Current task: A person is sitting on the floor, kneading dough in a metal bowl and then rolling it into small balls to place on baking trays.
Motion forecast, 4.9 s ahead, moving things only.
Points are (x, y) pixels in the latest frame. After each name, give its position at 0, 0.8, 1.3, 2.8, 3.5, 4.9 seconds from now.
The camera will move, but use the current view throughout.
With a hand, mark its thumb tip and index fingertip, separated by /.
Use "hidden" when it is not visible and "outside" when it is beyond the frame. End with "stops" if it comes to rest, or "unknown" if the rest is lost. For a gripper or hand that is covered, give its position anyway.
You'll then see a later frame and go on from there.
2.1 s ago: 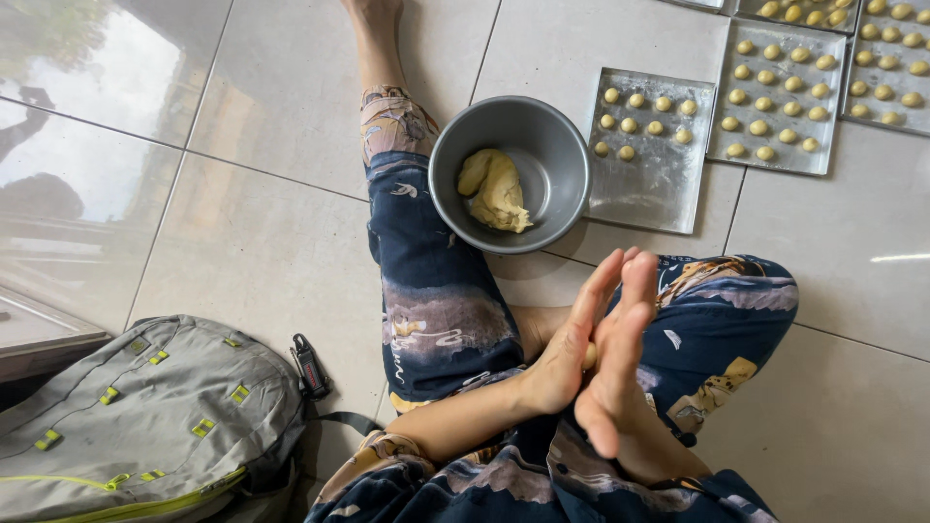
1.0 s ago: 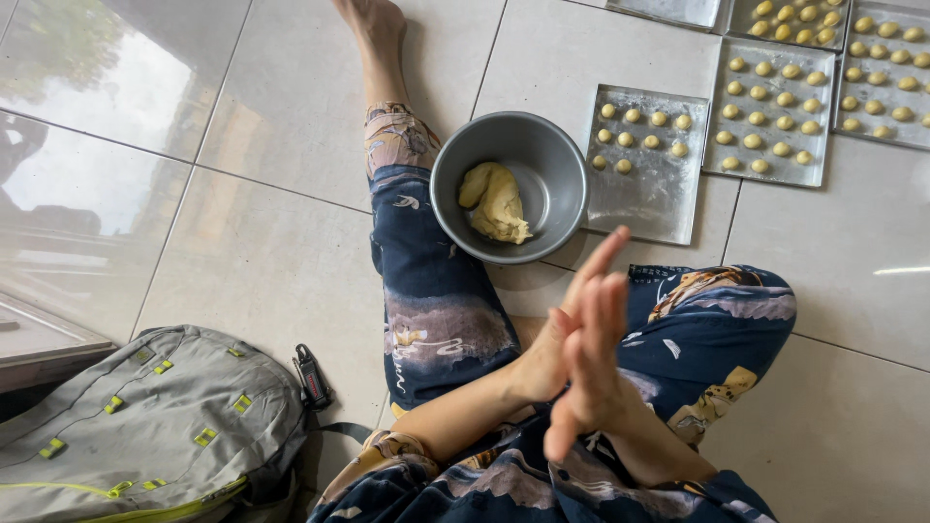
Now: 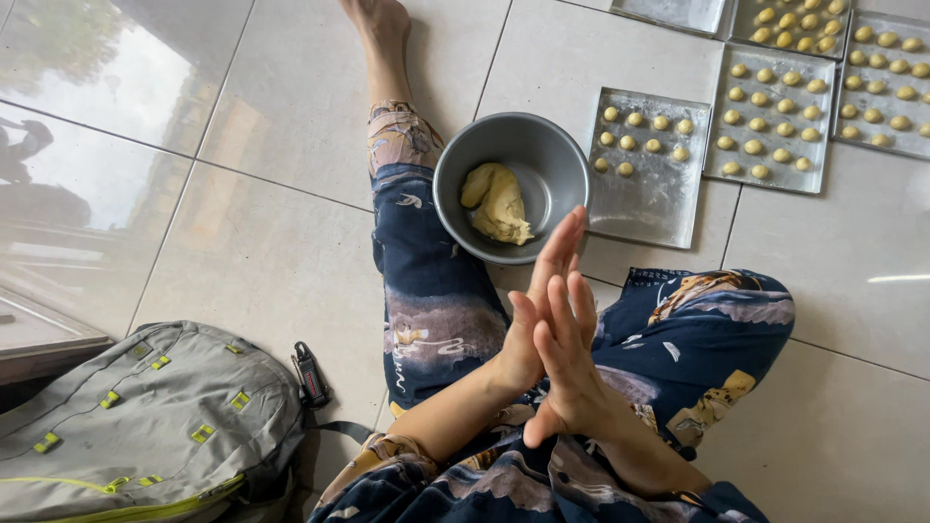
left hand: (517, 299)/(579, 223) (540, 301)/(596, 233) (519, 292)/(582, 218) (499, 272)/(562, 218) (500, 256)/(589, 226) (534, 255)/(606, 218)
right hand: (544, 451)/(545, 328) (543, 449)/(563, 314) (532, 433)/(550, 308) (507, 417)/(518, 295) (493, 418)/(505, 299) (555, 360)/(590, 231)

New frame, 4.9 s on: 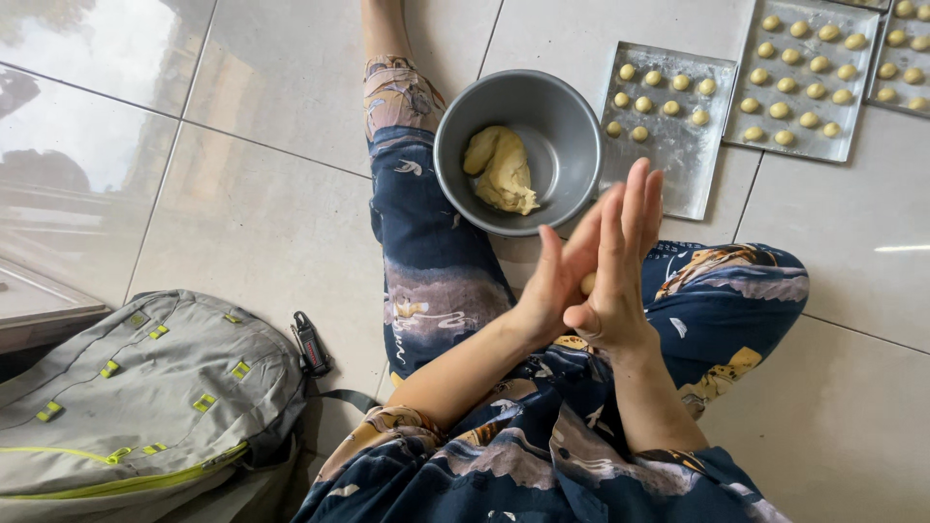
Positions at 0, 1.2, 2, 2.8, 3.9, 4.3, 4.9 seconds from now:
small yellow dough ball: (589, 283) (555, 261) (555, 253) (678, 137) hidden hidden hidden
left hand: (538, 225)/(618, 183) (512, 164)/(616, 144) (520, 180)/(592, 157) (464, 164)/(500, 146) stops
right hand: (559, 336)/(601, 198) (566, 366)/(558, 269) (543, 288)/(556, 244) (679, 128)/(689, 130) (654, 150)/(658, 126) (655, 147)/(664, 124) (650, 147)/(663, 119)

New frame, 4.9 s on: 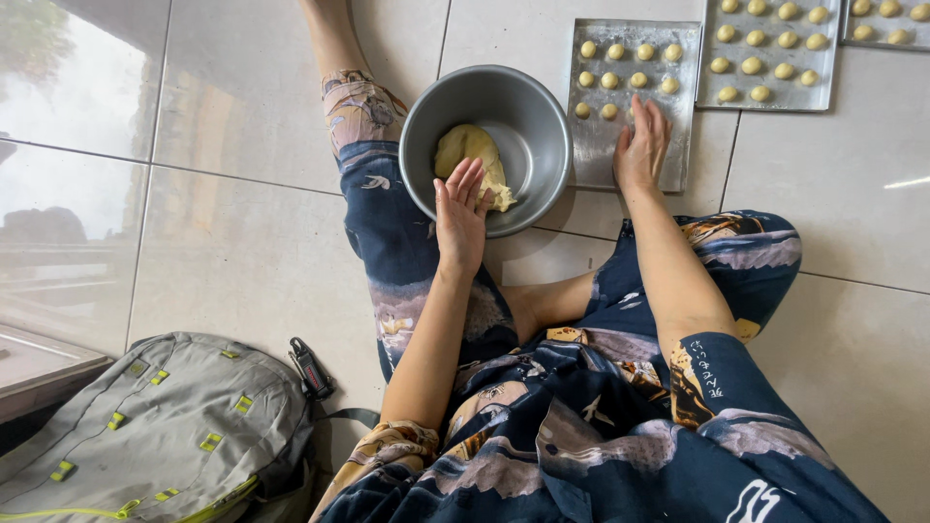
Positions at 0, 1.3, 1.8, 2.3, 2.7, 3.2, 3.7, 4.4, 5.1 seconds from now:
small yellow dough ball: hidden hidden hidden hidden (509, 172) (507, 172) (506, 172) (512, 157) (551, 108)
left hand: (433, 180)/(466, 157) (435, 184)/(467, 161) (434, 171)/(450, 146) (490, 210)/(498, 150) (505, 202)/(502, 159) (511, 201)/(507, 173) (510, 184)/(506, 176) (506, 177)/(496, 178) (503, 188)/(512, 170)
right hand: (625, 128)/(633, 98) (640, 139)/(643, 105) (633, 139)/(648, 98) (508, 201)/(515, 180) (508, 178)/(503, 178) (501, 179)/(507, 170) (511, 171)/(503, 164) (505, 160)/(502, 155) (549, 116)/(550, 103)

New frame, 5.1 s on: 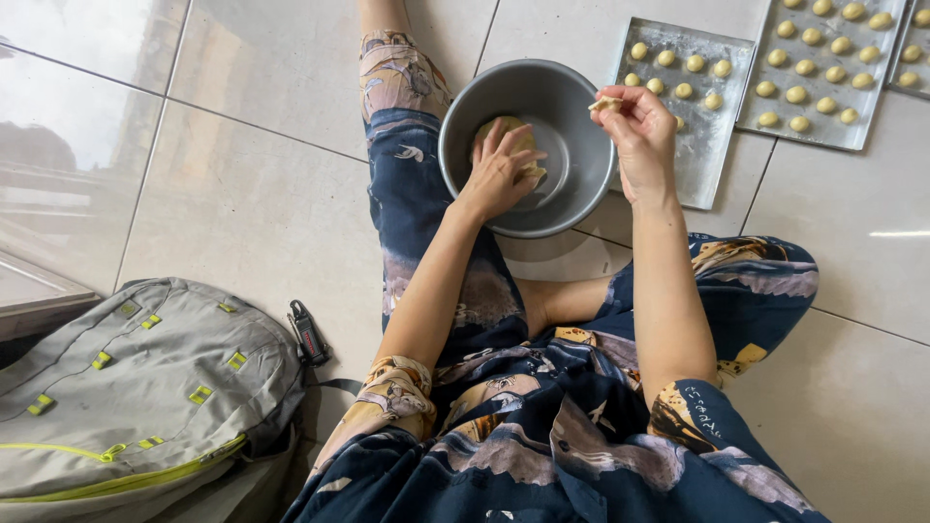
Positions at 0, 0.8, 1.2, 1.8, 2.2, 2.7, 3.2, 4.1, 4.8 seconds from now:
small yellow dough ball: (604, 103) (563, 191) (542, 236) (572, 272) (598, 303) (645, 359) (622, 349) (627, 361) hidden
left hand: (534, 178)/(545, 161) (525, 166)/(572, 160) (525, 178)/(567, 162) (570, 260)/(638, 196) (562, 306)/(638, 215) (561, 347)/(628, 212) (588, 333)/(662, 240) (592, 336)/(662, 231) (579, 361)/(625, 214)
right hand: (601, 111)/(604, 97) (548, 234)/(538, 225) (578, 235)/(573, 214) (588, 362)/(639, 224) (609, 361)/(647, 220) (657, 409)/(727, 294) (564, 466)/(612, 328) (562, 350)/(693, 291) (586, 455)/(610, 320)

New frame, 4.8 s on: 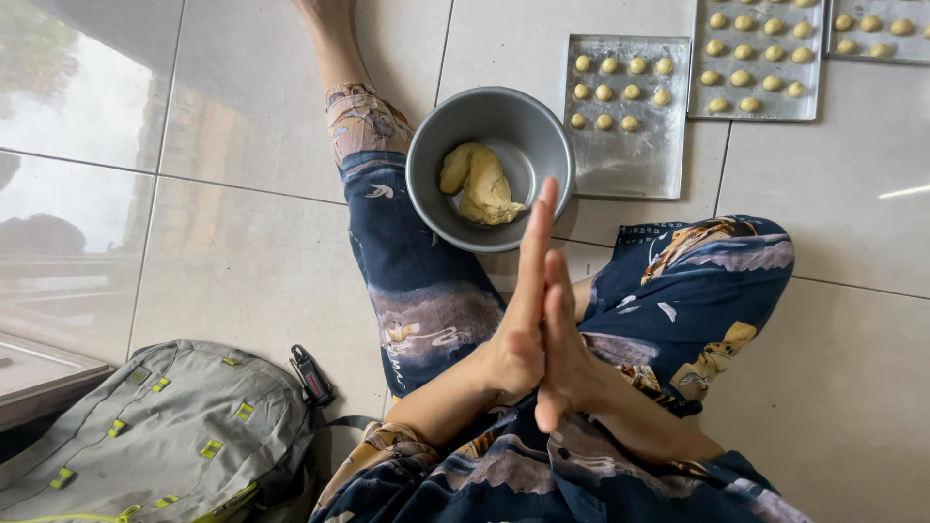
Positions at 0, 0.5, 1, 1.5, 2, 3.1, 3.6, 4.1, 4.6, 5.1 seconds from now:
small yellow dough ball: hidden hidden (560, 333) (565, 337) (570, 341) (551, 289) hidden hidden hidden hidden
left hand: (515, 345)/(546, 207) (513, 368)/(533, 225) (549, 413)/(554, 232) (538, 369)/(571, 224) (547, 354)/(594, 238) (546, 221)/(601, 203) (473, 237)/(555, 159) (479, 244)/(554, 164) (473, 303)/(532, 174) (566, 392)/(588, 233)
right hand: (564, 443)/(562, 308) (560, 443)/(550, 306) (590, 434)/(630, 275) (578, 408)/(623, 290) (586, 487)/(605, 354) (594, 362)/(599, 221) (531, 397)/(541, 274) (518, 380)/(534, 258) (583, 344)/(587, 200) (626, 375)/(621, 203)

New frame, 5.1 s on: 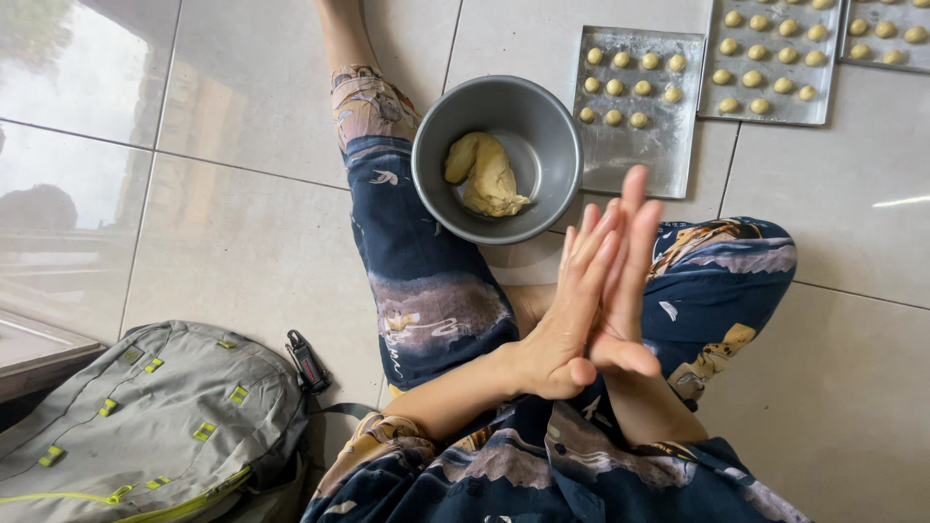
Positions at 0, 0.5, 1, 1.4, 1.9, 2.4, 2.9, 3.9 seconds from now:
left hand: (574, 389)/(601, 229) (543, 319)/(602, 209) (533, 291)/(596, 208) (520, 272)/(590, 206) (498, 246)/(573, 190) (504, 243)/(584, 202) (509, 229)/(582, 196) (475, 215)/(550, 178)
right hand: (634, 374)/(636, 200) (569, 415)/(600, 257) (546, 388)/(566, 245) (559, 375)/(598, 226) (522, 371)/(563, 226) (505, 396)/(513, 263) (499, 405)/(509, 262) (503, 360)/(517, 235)

